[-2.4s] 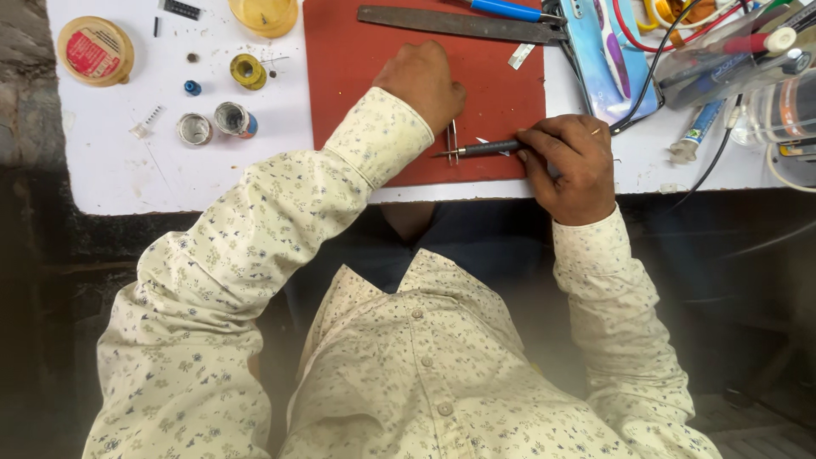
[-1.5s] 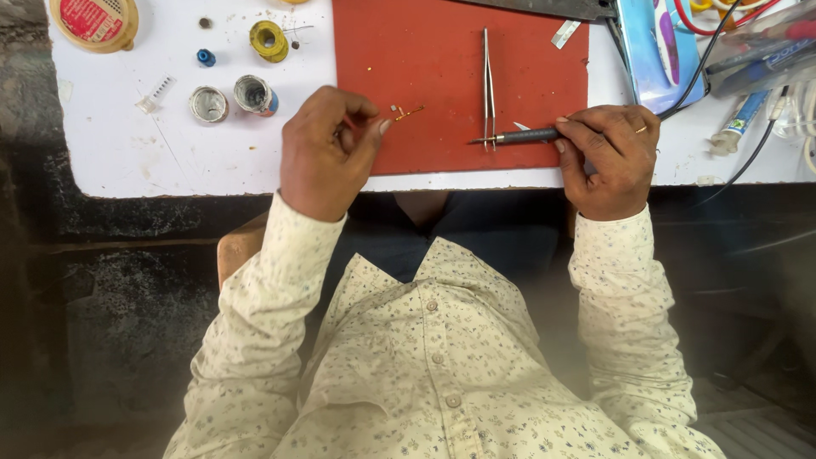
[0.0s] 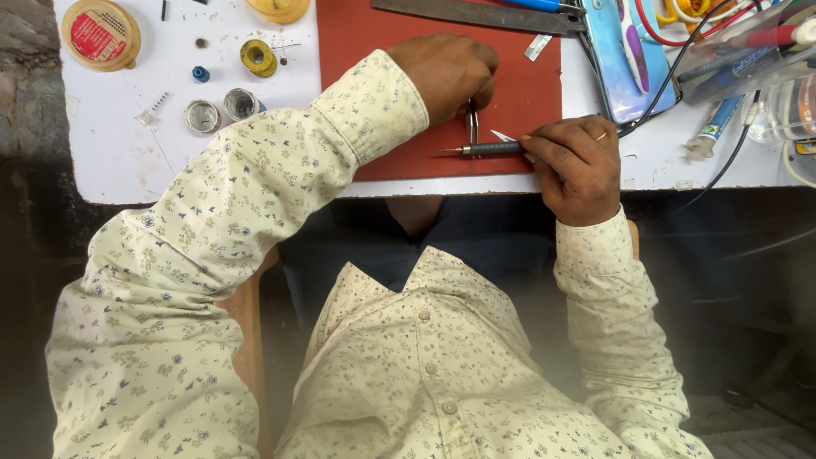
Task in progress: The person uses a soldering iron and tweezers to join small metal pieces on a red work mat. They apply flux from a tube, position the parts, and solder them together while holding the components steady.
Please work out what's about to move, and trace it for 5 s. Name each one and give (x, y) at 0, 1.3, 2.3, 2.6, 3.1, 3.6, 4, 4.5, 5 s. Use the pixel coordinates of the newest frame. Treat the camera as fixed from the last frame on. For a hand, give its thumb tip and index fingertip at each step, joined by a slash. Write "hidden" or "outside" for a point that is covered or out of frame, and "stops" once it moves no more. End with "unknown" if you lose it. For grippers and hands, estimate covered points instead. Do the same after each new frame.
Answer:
small thin copper-coloured component: hidden hidden (399, 137) (399, 137) (399, 137) (399, 137) (411, 145) (418, 152) (413, 153)
left hand: (462, 100)/(470, 107) (462, 93)/(485, 91) (375, 256)/(371, 257) (371, 257)/(368, 255) (376, 258)/(375, 255) (376, 171)/(368, 165) (418, 154)/(406, 147) (415, 159)/(404, 158) (410, 161)/(399, 158)
right hand: (527, 148)/(527, 140) (526, 143)/(523, 134) (604, 303)/(639, 286) (608, 306)/(640, 287) (603, 294)/(631, 282) (547, 244)/(555, 221) (437, 100)/(437, 86) (595, 146)/(596, 128) (650, 208)/(668, 205)

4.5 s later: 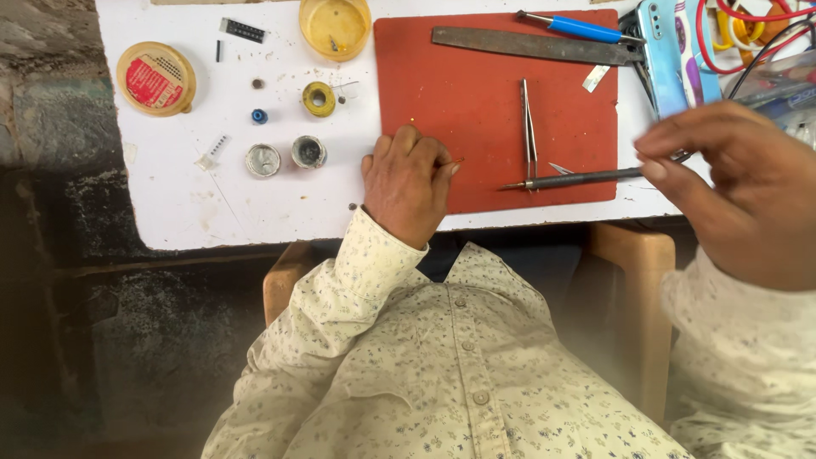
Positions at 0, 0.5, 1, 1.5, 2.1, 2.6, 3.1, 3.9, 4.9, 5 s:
small thin copper-coloured component: (458, 161) (453, 162) (448, 160) (447, 161) (440, 240) (450, 248) (460, 253) (463, 255) (378, 239) (380, 238)
left hand: (453, 168)/(443, 168) (449, 170)/(439, 167) (441, 171)/(431, 162) (439, 169)/(427, 167) (429, 246)/(424, 240) (431, 257)/(432, 238) (442, 267)/(450, 248) (446, 263)/(450, 250) (379, 254)/(376, 239) (381, 254)/(378, 239)
right hand: (653, 163)/(656, 146) (700, 220)/(721, 218) (509, 283)/(504, 271) (464, 298)/(459, 290) (462, 243)/(463, 219) (463, 248)/(462, 235) (471, 257)/(473, 241) (478, 252)/(476, 239) (574, 130)/(584, 120) (575, 125)/(587, 111)

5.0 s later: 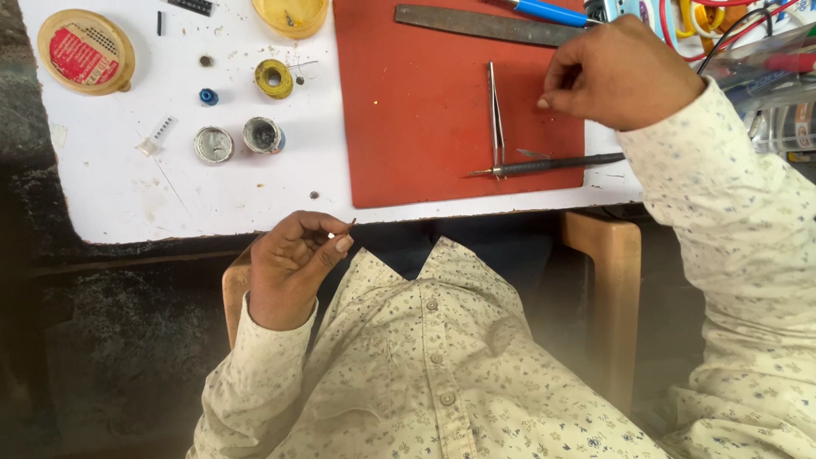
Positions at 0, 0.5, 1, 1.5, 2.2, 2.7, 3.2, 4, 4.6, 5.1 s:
small thin copper-coloured component: (345, 227) (348, 224) (342, 210) (259, 204) (289, 183) (325, 183) (313, 178) (280, 174) (315, 165) (331, 166)
silver scalpel blade: (533, 154) (542, 148) (548, 144) (528, 137) (488, 125) (385, 182) (392, 178) (358, 141) stops
blue and white flux tube: (717, 135) (717, 135) (717, 135) (717, 135) (717, 135) (717, 135) (717, 135) (704, 133) (724, 178) (411, 36)
left hand: (346, 243)/(344, 228) (347, 241)/(344, 226) (340, 227)/(330, 208) (264, 219)/(250, 205) (287, 201)/(273, 180) (322, 196)/(313, 176) (312, 193)/(305, 178) (283, 187)/(272, 173) (312, 182)/(308, 165) (329, 181)/(324, 168)
right hand: (540, 111)/(552, 97) (544, 135)/(552, 124) (542, 140)/(553, 124) (556, 138)/(556, 122) (529, 117)/(529, 105) (406, 186)/(408, 166) (401, 187)/(404, 177) (668, 147)/(711, 129) (765, 191)/(765, 183) outside

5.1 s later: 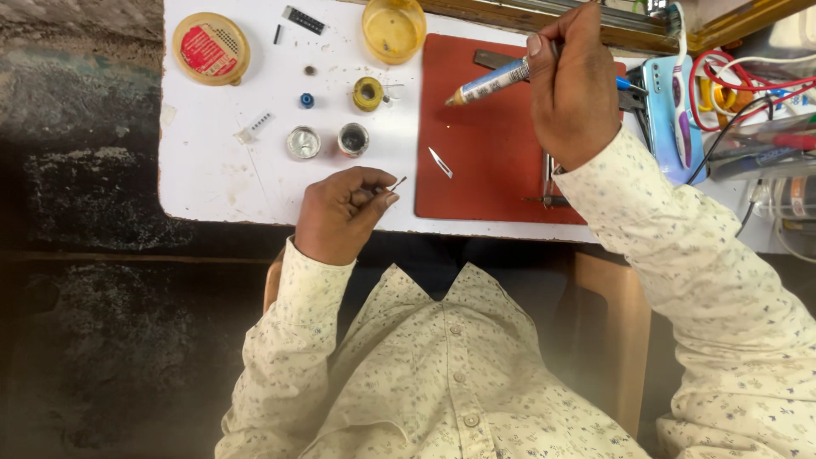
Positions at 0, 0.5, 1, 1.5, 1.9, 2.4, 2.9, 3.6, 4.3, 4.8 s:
small thin copper-coloured component: (396, 184) (401, 184) (401, 183) (401, 184) (401, 183) (401, 183) (401, 184) (396, 183) (411, 176) (415, 174)
silver scalpel blade: (440, 163) (440, 163) (440, 163) (440, 163) (440, 163) (440, 163) (440, 163) (440, 163) (433, 165) (462, 128)
blue and white flux tube: (493, 82) (490, 80) (488, 82) (486, 83) (490, 84) (491, 84) (491, 85) (625, 40) (610, 59) (610, 59)
left hand: (392, 197)/(389, 185) (396, 197)/(393, 184) (396, 196)/(392, 183) (395, 196)/(392, 183) (395, 196)/(392, 184) (396, 196)/(393, 181) (395, 196)/(392, 181) (392, 197)/(389, 184) (408, 187)/(405, 184) (411, 184)/(410, 182)
right hand: (543, 41)/(555, 45) (527, 28)/(543, 38) (523, 33)/(541, 38) (522, 39)/(541, 45) (525, 35)/(544, 43) (527, 35)/(547, 43) (530, 37)/(547, 47) (656, 43)/(679, 34) (444, 176)/(454, 172) (468, 138)/(475, 143)

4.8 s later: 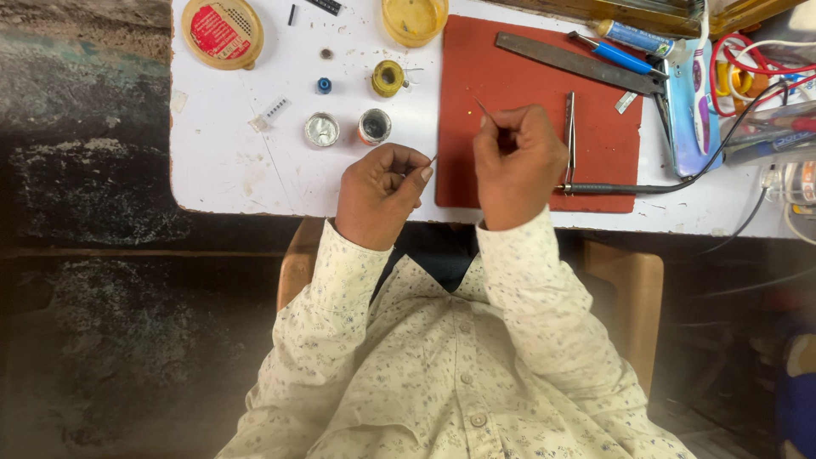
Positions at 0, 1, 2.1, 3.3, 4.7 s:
silver scalpel blade: (485, 111) (473, 98) (475, 96) (472, 98) (473, 107)
right hand: (487, 122)/(494, 128) (482, 105)/(479, 100) stops

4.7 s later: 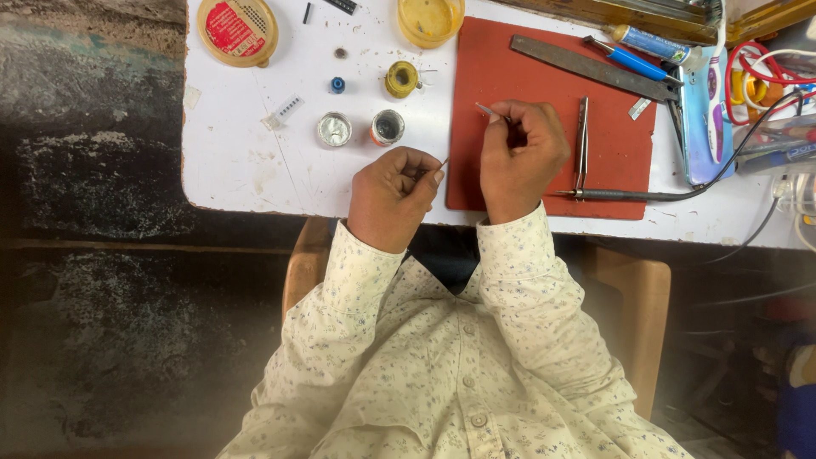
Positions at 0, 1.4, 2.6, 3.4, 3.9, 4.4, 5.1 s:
silver scalpel blade: (487, 111) (470, 174) (462, 165) (461, 165) (461, 165) (460, 167) (557, 211)
right hand: (499, 111)/(493, 105) (478, 179)/(482, 176) (469, 179)/(473, 173) (465, 179)/(470, 173) (468, 178)/(472, 172) (472, 176)/(473, 165) (572, 217)/(582, 215)

